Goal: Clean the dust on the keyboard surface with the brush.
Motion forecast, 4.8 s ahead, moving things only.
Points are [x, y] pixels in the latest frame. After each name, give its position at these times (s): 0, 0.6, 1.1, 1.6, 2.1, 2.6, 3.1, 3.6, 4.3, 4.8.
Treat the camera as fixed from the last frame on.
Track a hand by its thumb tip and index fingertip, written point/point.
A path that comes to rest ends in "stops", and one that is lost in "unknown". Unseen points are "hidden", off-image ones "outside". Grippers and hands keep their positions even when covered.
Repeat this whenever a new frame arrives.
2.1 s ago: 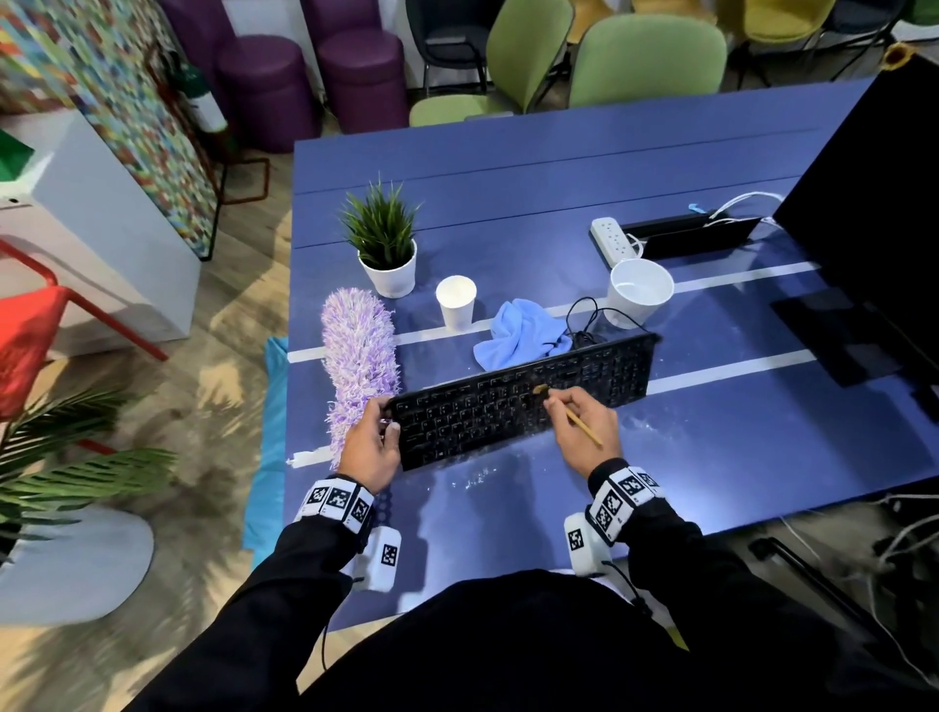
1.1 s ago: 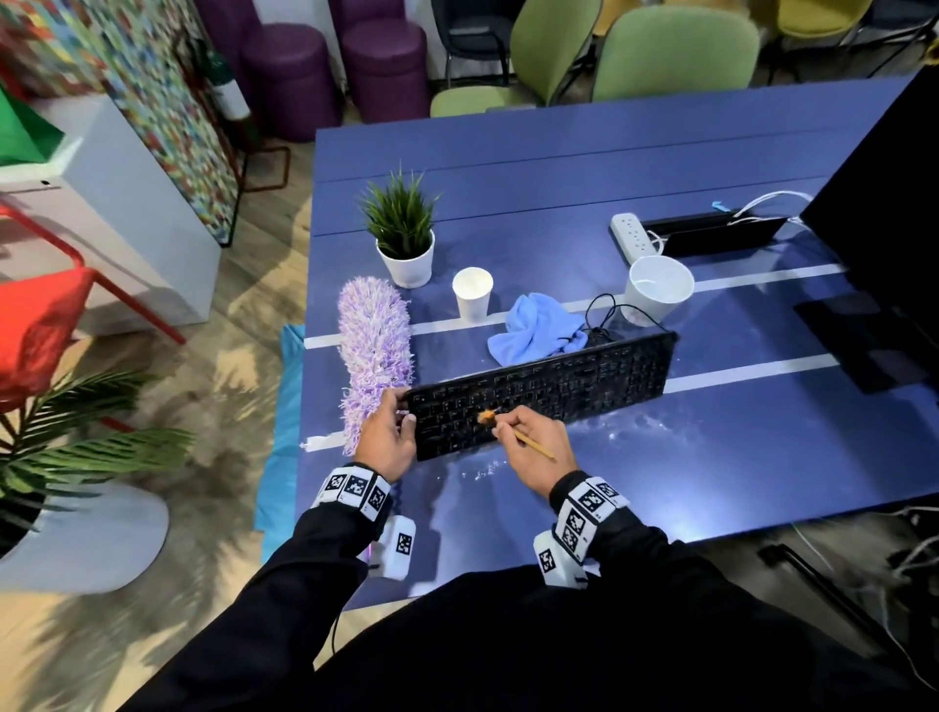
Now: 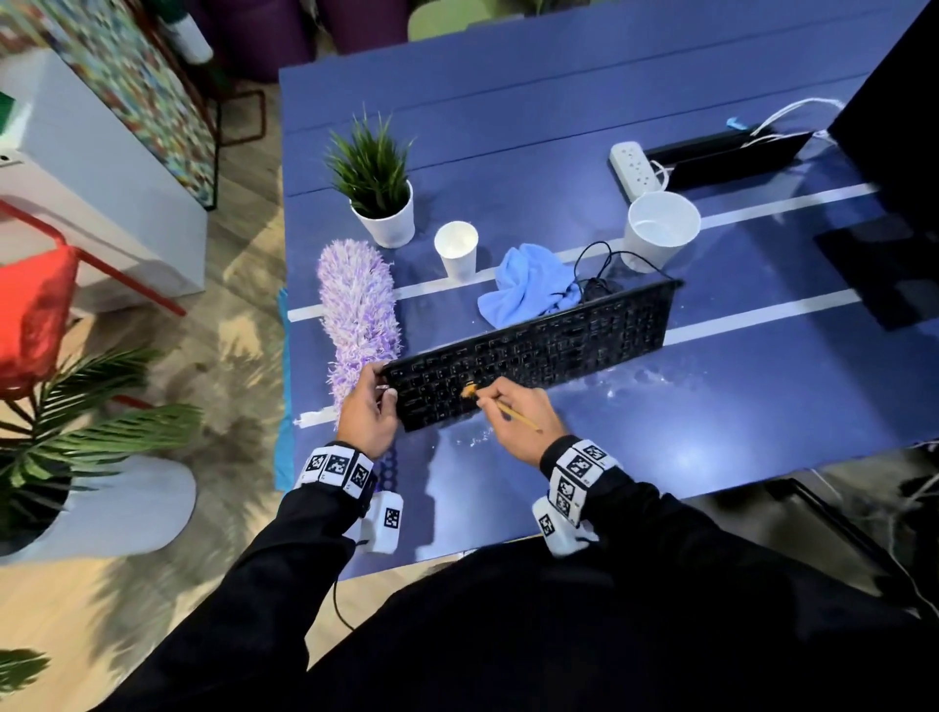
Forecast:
black keyboard: [531, 354] [536, 351] [532, 357] [528, 358] [526, 360] [524, 358] [518, 359] stops
small wooden paintbrush: [503, 408] [513, 416] [465, 438] [454, 432] [445, 414] [540, 375] [591, 359] [655, 328] [694, 319] [664, 358]
right hand: [482, 401]/[480, 405] [499, 409]/[495, 412] [451, 435]/[445, 437] [437, 431]/[433, 431] [425, 408]/[421, 405] [521, 365]/[514, 367] [574, 353]/[564, 352] [631, 320]/[627, 323] [680, 308]/[673, 312] [650, 353]/[644, 359]

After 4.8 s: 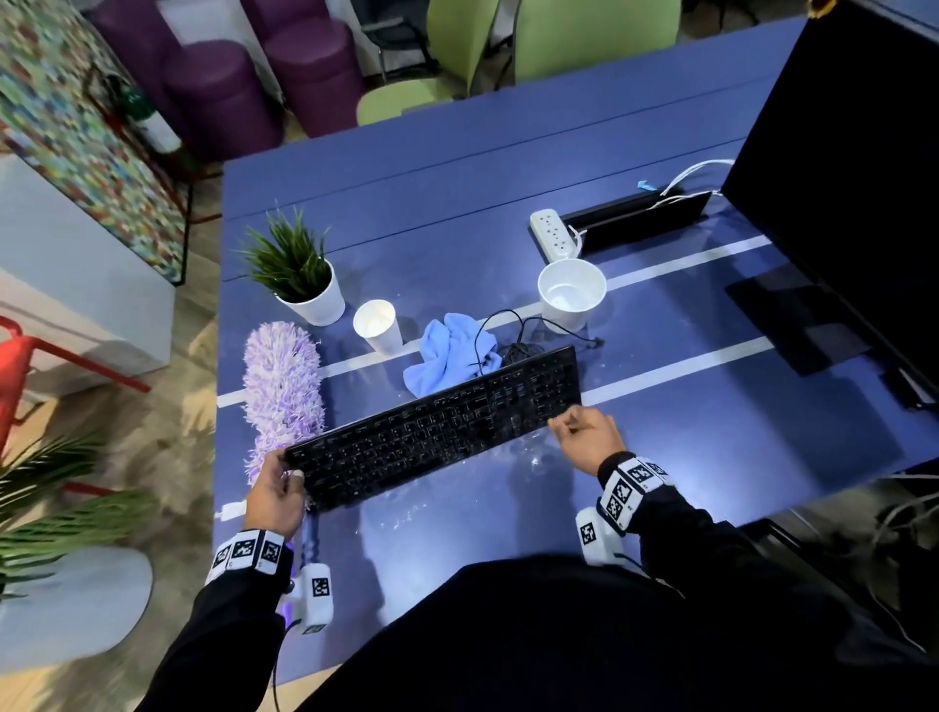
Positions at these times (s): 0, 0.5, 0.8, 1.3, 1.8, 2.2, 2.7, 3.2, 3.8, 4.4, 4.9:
small wooden paintbrush: [574, 424] [581, 415] [556, 433] [543, 427] [532, 437] [526, 419] [547, 413] [566, 405] [531, 414] [508, 444] [503, 447]
right hand: [561, 420]/[555, 427] [569, 411]/[565, 412] [541, 433]/[540, 440] [528, 424]/[525, 430] [519, 436]/[513, 441] [511, 420]/[510, 428] [530, 409]/[525, 413] [550, 400]/[547, 406] [512, 410]/[509, 415] [496, 444]/[493, 450] [488, 449]/[486, 455]

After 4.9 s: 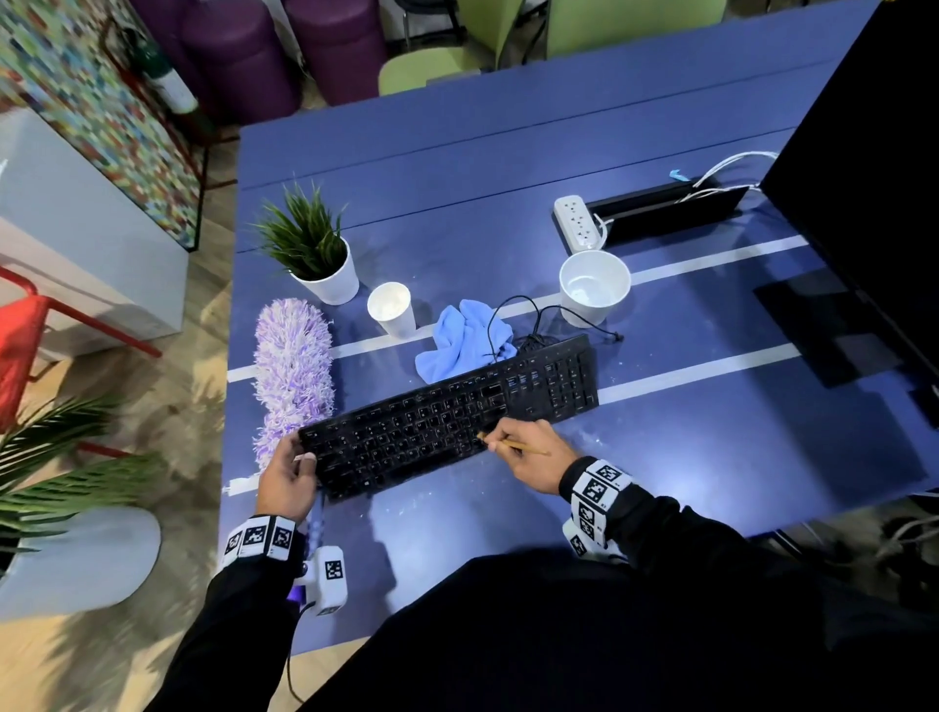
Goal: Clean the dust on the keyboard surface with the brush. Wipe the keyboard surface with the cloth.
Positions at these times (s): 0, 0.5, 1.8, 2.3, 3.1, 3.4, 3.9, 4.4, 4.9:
black keyboard: [452, 418] [452, 418] [451, 419] [452, 418] [463, 427] [503, 457] [516, 455] [503, 432] [503, 432]
small wooden paintbrush: [514, 443] [512, 446] [542, 435] [584, 425] [650, 390] [674, 412] [674, 399] [683, 409] [683, 409]
blue cleaning cloth: [465, 341] [465, 341] [465, 341] [465, 341] [465, 341] [465, 341] [465, 341] [472, 348] [501, 418]
left hand: [308, 459]/[314, 440] [307, 459]/[311, 439] [310, 454]/[314, 435] [310, 453]/[312, 435] [318, 461]/[324, 433] [353, 469]/[360, 442] [367, 465]/[361, 455] [483, 374]/[476, 334] [519, 431]/[508, 420]
right hand: [498, 444]/[496, 450] [494, 447]/[490, 453] [533, 433]/[526, 437] [573, 425]/[567, 432] [636, 388]/[632, 378] [681, 415]/[664, 398] [674, 405]/[662, 385] [583, 484]/[590, 399] [572, 469]/[594, 377]

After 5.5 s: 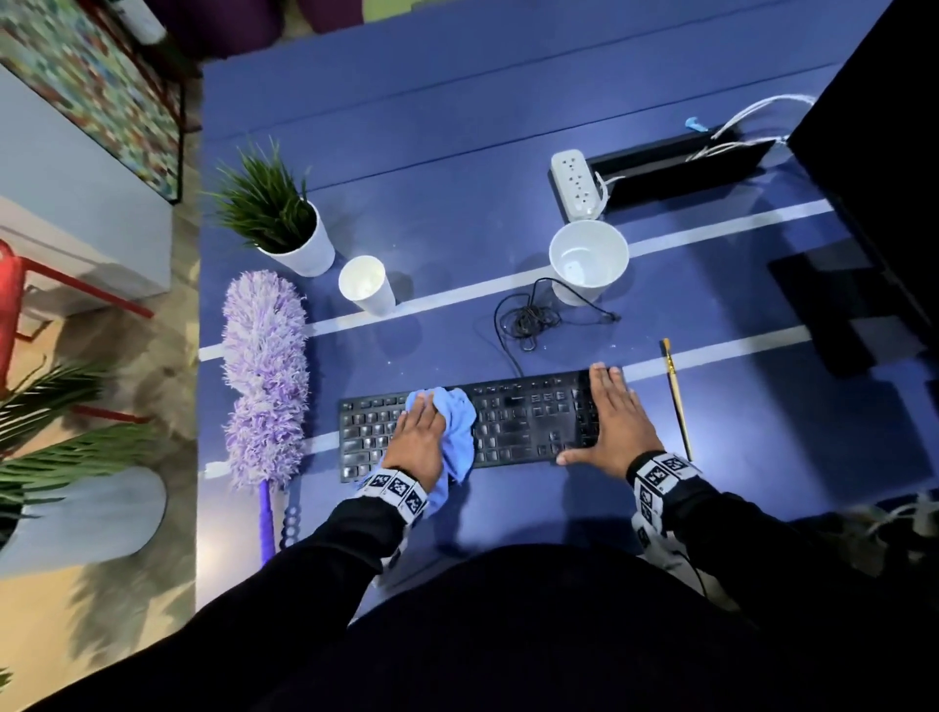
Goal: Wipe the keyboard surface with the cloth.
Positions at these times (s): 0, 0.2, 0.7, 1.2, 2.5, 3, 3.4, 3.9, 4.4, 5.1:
black keyboard: [484, 424] [484, 424] [484, 424] [484, 424] [484, 424] [484, 424] [484, 424] [484, 424] [510, 403] [493, 411]
blue cleaning cloth: [440, 437] [483, 425] [412, 441] [402, 454] [504, 482] [349, 503] [419, 487] [510, 466] [584, 411] [617, 376]
left hand: [428, 440]/[439, 397] [494, 446]/[500, 391] [409, 444]/[414, 395] [416, 455]/[412, 419] [499, 489]/[509, 458] [328, 508]/[361, 466] unknown
right hand: [553, 460]/[595, 366] [553, 463]/[596, 366] [553, 462]/[595, 367] [551, 462]/[591, 365] [556, 459]/[592, 368] [555, 459]/[592, 367] [566, 463]/[585, 365] [536, 438]/[535, 386] [556, 438]/[553, 393] [611, 364]/[602, 327]

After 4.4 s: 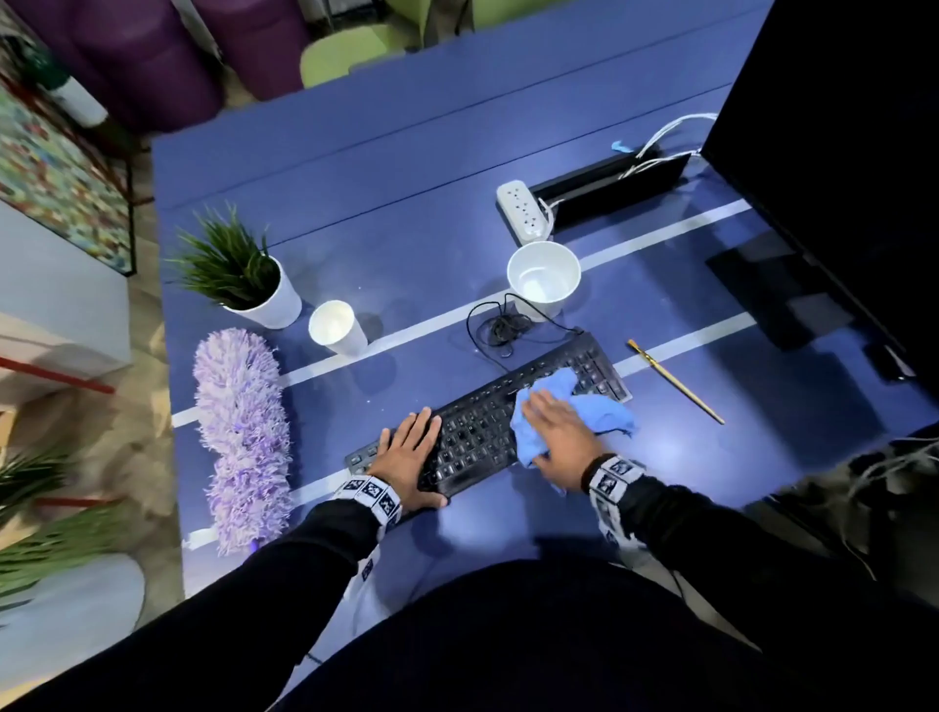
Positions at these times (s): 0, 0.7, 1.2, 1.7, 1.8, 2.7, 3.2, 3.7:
black keyboard: [491, 423] [476, 433] stops
small wooden paintbrush: [675, 382] [675, 382] [675, 382] [675, 382] [675, 382] [662, 364] [657, 357] [647, 312]
blue cleaning cloth: [563, 420] [590, 382] [604, 399] [593, 432] [589, 440] [547, 267] [547, 278] [547, 278]
left hand: [446, 502]/[436, 414] [437, 507]/[427, 418] [437, 508]/[428, 419] [435, 507]/[426, 418] [434, 509]/[426, 419] [427, 509]/[419, 418] [427, 508]/[420, 417] [428, 506]/[399, 420]
right hand: [541, 450]/[531, 407] [581, 372]/[568, 337] [605, 403]/[601, 355] [602, 437]/[581, 392] [597, 435]/[569, 397] [516, 282]/[518, 280] [645, 353]/[662, 344] [662, 333]/[664, 332]

